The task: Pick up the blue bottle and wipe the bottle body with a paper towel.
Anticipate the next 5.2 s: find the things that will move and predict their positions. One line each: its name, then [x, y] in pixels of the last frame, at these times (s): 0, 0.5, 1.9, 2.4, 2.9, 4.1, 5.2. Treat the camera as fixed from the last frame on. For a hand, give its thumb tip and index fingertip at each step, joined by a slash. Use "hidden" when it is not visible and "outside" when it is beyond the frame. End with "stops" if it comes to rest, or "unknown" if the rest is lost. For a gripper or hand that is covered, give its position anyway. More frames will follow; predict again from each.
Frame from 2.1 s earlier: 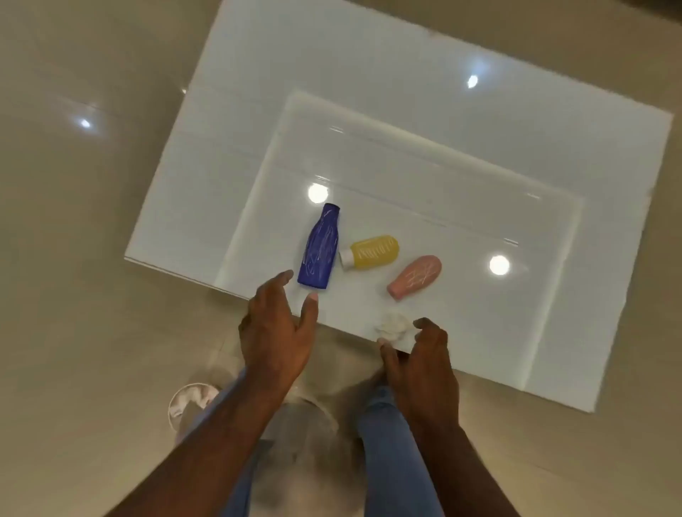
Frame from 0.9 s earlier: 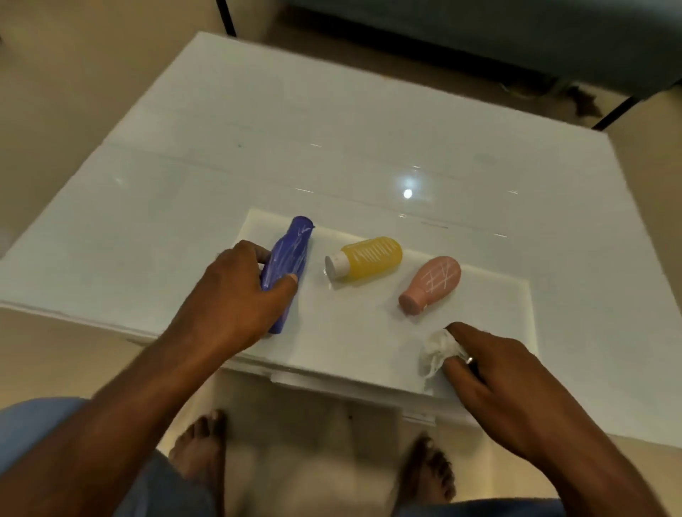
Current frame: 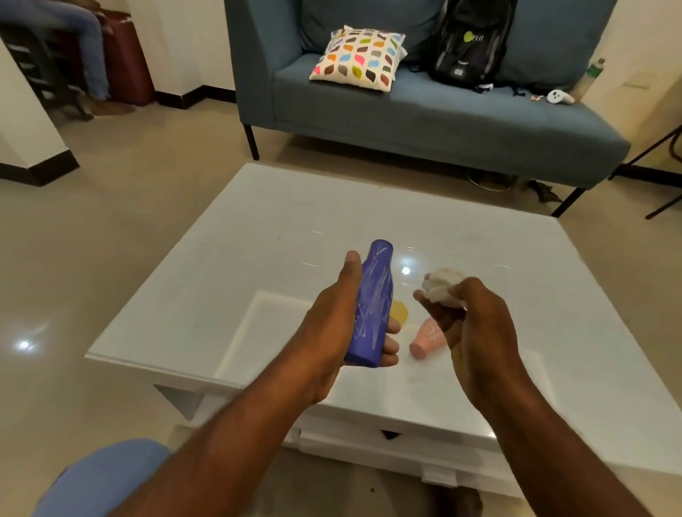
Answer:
blue plastic bottle: [371, 305] [383, 338] [385, 332] [383, 341] [389, 340] [382, 338] [376, 332]
crumpled white paper towel: [443, 287] [438, 280] [417, 290] [393, 309] [410, 300] [411, 304] [400, 317]
left hand: [356, 263]/[387, 305] [364, 297]/[401, 339] [375, 303]/[406, 343] [382, 296]/[410, 326] [377, 300]/[408, 331] [377, 308]/[406, 350] [367, 299]/[405, 332]
right hand: [442, 287]/[427, 281] [436, 278]/[430, 259] [422, 301]/[422, 283] [397, 320]/[391, 300] [408, 308]/[414, 302] [404, 312]/[414, 315] [400, 315]/[396, 308]

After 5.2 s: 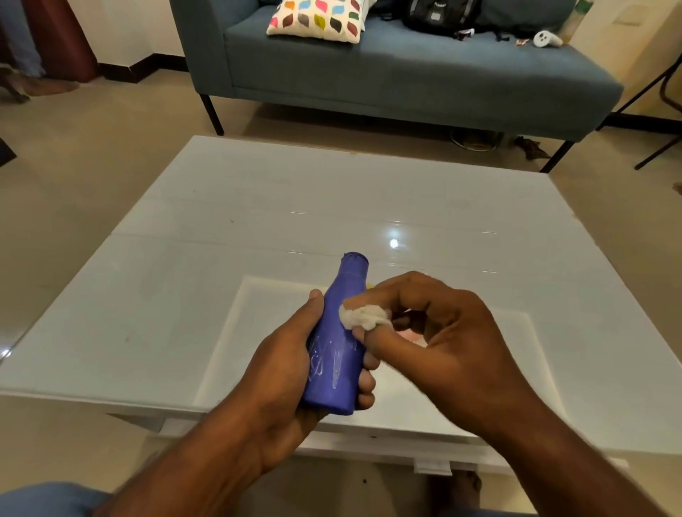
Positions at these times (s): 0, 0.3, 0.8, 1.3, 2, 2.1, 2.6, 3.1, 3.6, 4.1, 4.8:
blue plastic bottle: [338, 336] [340, 333] [342, 337] [346, 337] [334, 329] [337, 329] [323, 314] [323, 320] [332, 328] [346, 338] [342, 330]
crumpled white paper towel: [363, 317] [369, 327] [372, 290] [387, 295] [361, 292] [359, 294] [339, 345] [344, 336] [353, 321] [365, 286] [350, 350]
left hand: [322, 294]/[374, 332] [324, 293]/[378, 331] [326, 302]/[375, 339] [332, 307]/[374, 334] [319, 304]/[359, 323] [318, 306]/[353, 320] [306, 291]/[333, 307] [302, 292]/[328, 302] [315, 300]/[347, 318] [327, 306]/[351, 326] [323, 305]/[352, 323]
right hand: [363, 315]/[358, 306] [377, 325]/[361, 317] [375, 297]/[372, 285] [390, 294]/[383, 284] [378, 298]/[365, 291] [381, 306]/[366, 284] [347, 351]/[342, 345] [356, 357]/[345, 362] [373, 311]/[366, 298] [374, 308]/[372, 279] [341, 349]/[366, 355]

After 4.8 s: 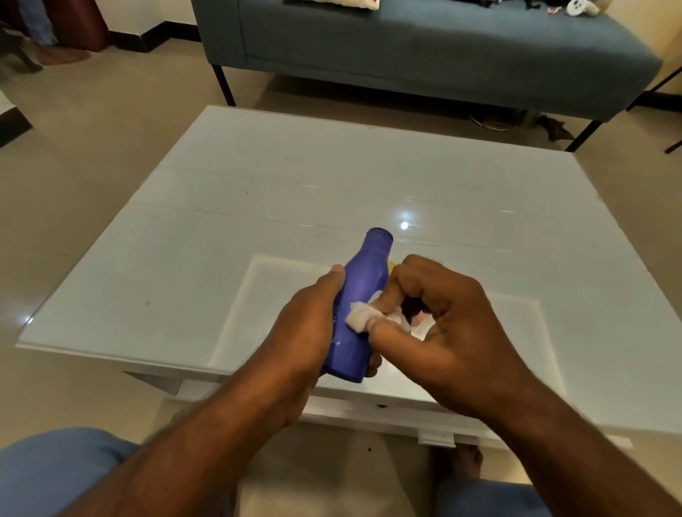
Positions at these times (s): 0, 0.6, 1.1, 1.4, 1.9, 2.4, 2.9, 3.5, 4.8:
blue plastic bottle: [358, 298] [362, 305] [364, 308] [360, 302] [373, 292] [375, 309] [366, 308] [361, 283] [369, 312]
crumpled white paper towel: [368, 316] [399, 250] [394, 258] [391, 263] [420, 241] [410, 249] [388, 273] [349, 333] [397, 258]
left hand: [341, 272]/[368, 293] [347, 274]/[385, 297] [350, 278]/[378, 302] [350, 272]/[369, 291] [357, 271]/[385, 284] [368, 284]/[386, 293] [355, 284]/[379, 298] [342, 255]/[385, 289] [350, 271]/[395, 307]
right hand: [359, 314]/[384, 321] [405, 254]/[405, 259] [404, 262]/[402, 261] [399, 265]/[400, 263] [424, 248]/[429, 227] [413, 258]/[417, 244] [389, 287]/[388, 270] [358, 344]/[349, 341] [416, 277]/[397, 247]

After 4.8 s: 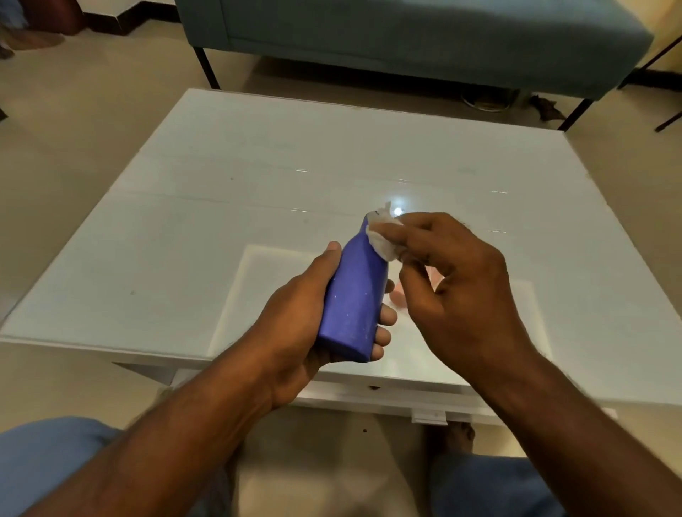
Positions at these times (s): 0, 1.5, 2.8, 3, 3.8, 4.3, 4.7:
blue plastic bottle: [356, 292] [319, 250] [351, 282] [345, 289] [351, 290] [357, 283] [355, 292]
crumpled white paper towel: [384, 237] [336, 296] [385, 227] [364, 260] [366, 256] [373, 242] [376, 238]
left hand: [336, 251]/[383, 286] [291, 225]/[325, 244] [330, 244]/[372, 275] [330, 247]/[368, 281] [338, 254]/[375, 282] [352, 253]/[363, 266] [364, 253]/[381, 268]
right hand: [403, 256]/[383, 226] [359, 313]/[326, 278] [384, 253]/[382, 240] [367, 272]/[368, 236] [389, 244]/[375, 244] [399, 233]/[385, 228] [399, 236]/[394, 216]

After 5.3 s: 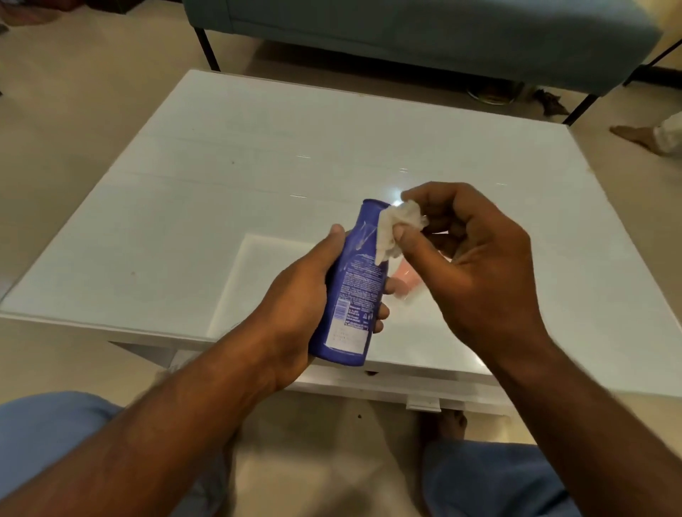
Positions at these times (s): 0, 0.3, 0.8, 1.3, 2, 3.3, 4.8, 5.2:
blue plastic bottle: [356, 284] [340, 265] [342, 306] [351, 302] [350, 312] [351, 287] [356, 298] [339, 279]
crumpled white paper towel: [395, 227] [337, 296] [352, 277] [364, 259] [357, 273] [381, 251] [377, 239] [370, 247]
left hand: [338, 232]/[380, 262] [333, 226]/[370, 244] [350, 238]/[377, 275] [347, 233]/[377, 273] [332, 220]/[389, 269] [330, 231]/[363, 260] [358, 239]/[365, 268] [332, 221]/[357, 254]
right hand: [398, 228]/[408, 203] [345, 288]/[356, 278] [359, 268]/[367, 258] [369, 253]/[373, 238] [354, 268]/[359, 261] [388, 246]/[391, 234] [394, 236]/[392, 236] [382, 247]/[381, 243]

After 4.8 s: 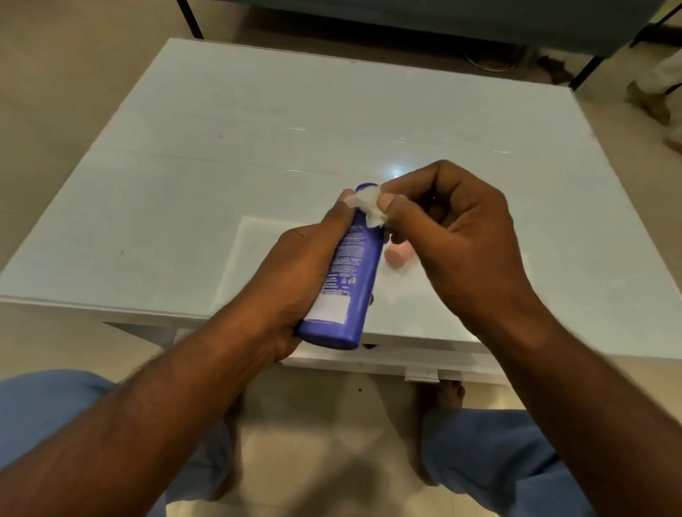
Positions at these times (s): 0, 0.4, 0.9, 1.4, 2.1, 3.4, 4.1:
blue plastic bottle: [348, 267] [331, 249] [323, 271] [342, 273] [282, 239] [297, 243] [301, 243]
crumpled white paper towel: [369, 205] [361, 213] [345, 227] [368, 211] [316, 277] [310, 295] [312, 265]
left hand: [348, 204]/[357, 237] [321, 186]/[350, 222] [338, 204]/[350, 221] [353, 211]/[368, 205] [278, 177]/[315, 171] [300, 169]/[308, 182] [305, 178]/[315, 192]
right hand: [387, 201]/[385, 201] [374, 213]/[373, 209] [347, 233]/[352, 221] [370, 222]/[360, 206] [323, 268]/[320, 263] [325, 281]/[327, 277] [334, 253]/[336, 250]

